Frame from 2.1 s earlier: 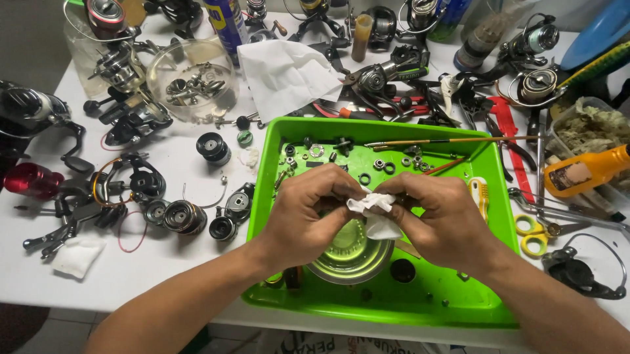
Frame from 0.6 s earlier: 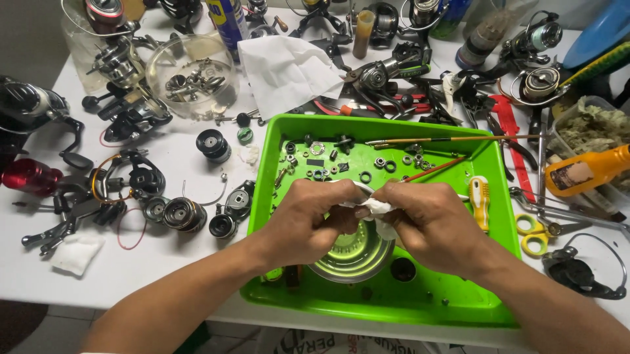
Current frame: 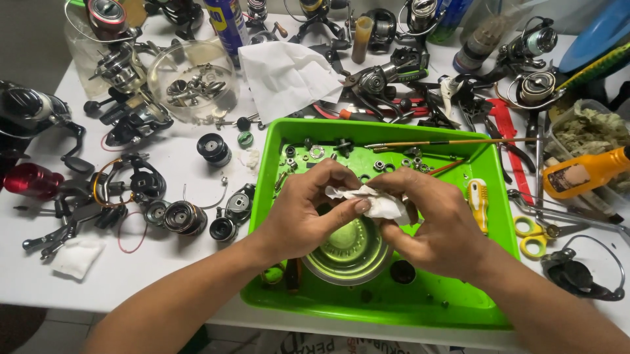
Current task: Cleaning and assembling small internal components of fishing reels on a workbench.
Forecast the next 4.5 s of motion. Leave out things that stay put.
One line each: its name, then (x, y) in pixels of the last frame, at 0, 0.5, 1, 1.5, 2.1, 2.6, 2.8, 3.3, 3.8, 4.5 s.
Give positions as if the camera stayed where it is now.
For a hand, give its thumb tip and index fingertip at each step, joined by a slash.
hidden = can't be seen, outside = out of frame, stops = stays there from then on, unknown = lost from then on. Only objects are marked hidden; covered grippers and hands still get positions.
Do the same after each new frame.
crumpled white tissue: (374, 203) (377, 219) (373, 204) (377, 208) (362, 180) (358, 184) (364, 201) (362, 170) (336, 170) (350, 191)
small flat metal plate: hidden (367, 202) (370, 191) (375, 192) (417, 219) (417, 219) hidden hidden hidden hidden
left hand: (365, 206)/(359, 185) (365, 212)/(366, 202) (367, 210)/(358, 195) (370, 211)/(367, 197) (344, 181)/(338, 168) (346, 187)/(337, 173) (354, 205)/(353, 187) (337, 184)/(336, 135) (334, 172)/(330, 135) (363, 204)/(334, 196)
right hand: (376, 215)/(369, 183) (380, 203)/(369, 202) (391, 188)/(391, 175) (386, 195)/(391, 183) (439, 205)/(445, 197) (410, 208)/(408, 191) (375, 249)/(381, 224) (370, 181)/(366, 163) (342, 175)/(346, 171) (357, 195)/(353, 178)

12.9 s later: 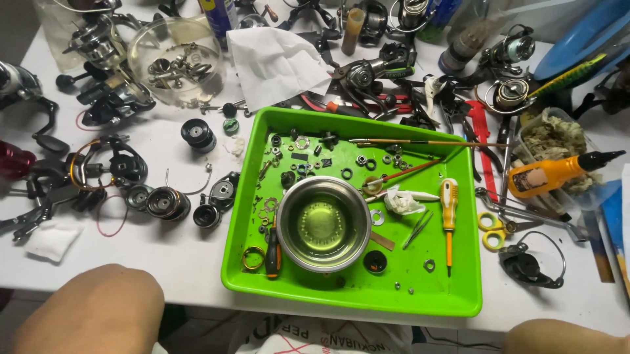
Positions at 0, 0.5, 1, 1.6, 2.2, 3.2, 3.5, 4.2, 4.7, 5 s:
crumpled white tissue: (403, 203) (403, 203) (403, 203) (403, 203) (403, 203) (403, 203) (407, 204) (400, 233) stops

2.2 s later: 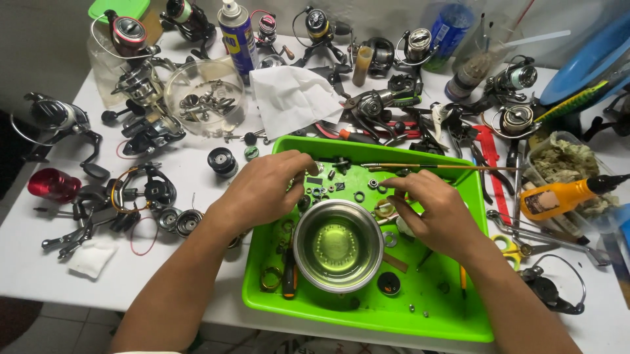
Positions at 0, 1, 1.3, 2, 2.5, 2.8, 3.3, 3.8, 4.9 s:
crumpled white tissue: (406, 225) (406, 225) (414, 226) (410, 255) stops
dark fishing reel body: (372, 105) (372, 105) (372, 105) (372, 105) (372, 105) (373, 106) (373, 101) (343, 179) (347, 194)
left hand: (301, 181)/(310, 175) (323, 205)/(315, 198) (313, 169)/(305, 167) (302, 158)/(300, 154) (278, 139)/(282, 130) (283, 139)/(273, 127) (308, 152)/(305, 138) (349, 204)/(350, 150) (355, 214)/(355, 176)
right hand: (389, 198)/(381, 184) (435, 204)/(426, 188) (423, 241)/(421, 215) (439, 224)/(440, 208) (419, 153)/(422, 145) (386, 131)/(389, 121) (402, 110)/(410, 111) (389, 167)/(382, 168) (392, 204)/(389, 171)

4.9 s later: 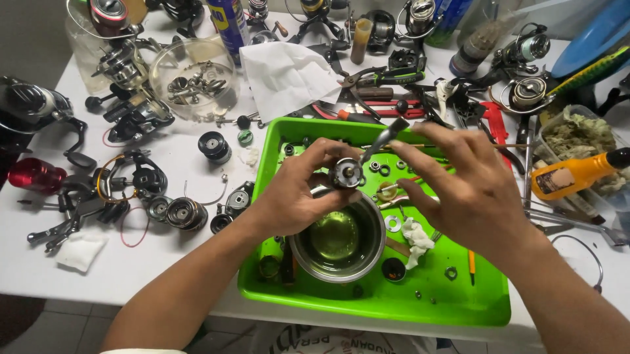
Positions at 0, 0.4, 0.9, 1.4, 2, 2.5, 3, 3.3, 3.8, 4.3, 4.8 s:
dark fishing reel body: (348, 172) (323, 137) (378, 89) stops
steel bowl: (338, 237) (338, 237) (338, 237) (339, 231) (250, 158) (160, 173) (176, 166) (189, 158) (197, 156) (202, 164) (203, 164)
black reel spool: (214, 147) (214, 147) (214, 147) (214, 147) (214, 147) (214, 147) (217, 136) (219, 129) (222, 118) (225, 122) (230, 124)
left hand: (358, 197)/(356, 156) (315, 145)/(318, 116) (325, 184)/(324, 168) (326, 194)/(328, 185) (221, 129)/(226, 123) (124, 151)/(126, 152) (145, 147)/(144, 147) (156, 141)/(153, 140) (168, 144)/(164, 135) (178, 139)/(167, 137) (171, 138)/(151, 132)
right hand: (397, 186)/(394, 149) (369, 100)/(368, 106) (406, 87)/(420, 84) (411, 107)/(420, 83) (436, 148)/(446, 118) (455, 178)/(463, 151) (454, 186)/(464, 158) (451, 190)/(459, 162) (436, 198)/(444, 170) (424, 205)/(429, 173) (431, 209)/(436, 181)

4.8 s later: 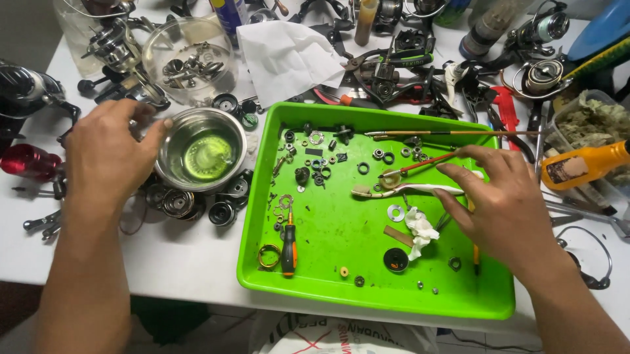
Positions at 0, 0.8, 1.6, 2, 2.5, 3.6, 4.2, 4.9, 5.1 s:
crumpled white tissue: (420, 231) (426, 190) (407, 205) (466, 237) hidden (472, 262) stops
round black cap with orange mark: (395, 260) (395, 260) (395, 260) (395, 260) (399, 259) (318, 139) (319, 149) (322, 168) (335, 192)
tiny silver bearing: (420, 285) (420, 285) (420, 285) (420, 285) (420, 285) (420, 285) (420, 285) (412, 225) (409, 205)
left hand: (167, 121)/(145, 115) (431, 180)/(421, 167) (410, 179)/(398, 177) (374, 193)/(370, 173) (347, 184)/(341, 183) (305, 126)/(335, 127) (311, 138)/(333, 139) (322, 153)/(339, 163) (359, 171)/(354, 185)
right hand: (436, 196)/(443, 167) (446, 194)/(456, 172) (418, 186)/(426, 165) (477, 225)/(462, 217) (415, 278)/(391, 239) (420, 192)/(427, 175) (431, 234)/(427, 216) (420, 264)/(419, 256) (415, 213)/(407, 208)

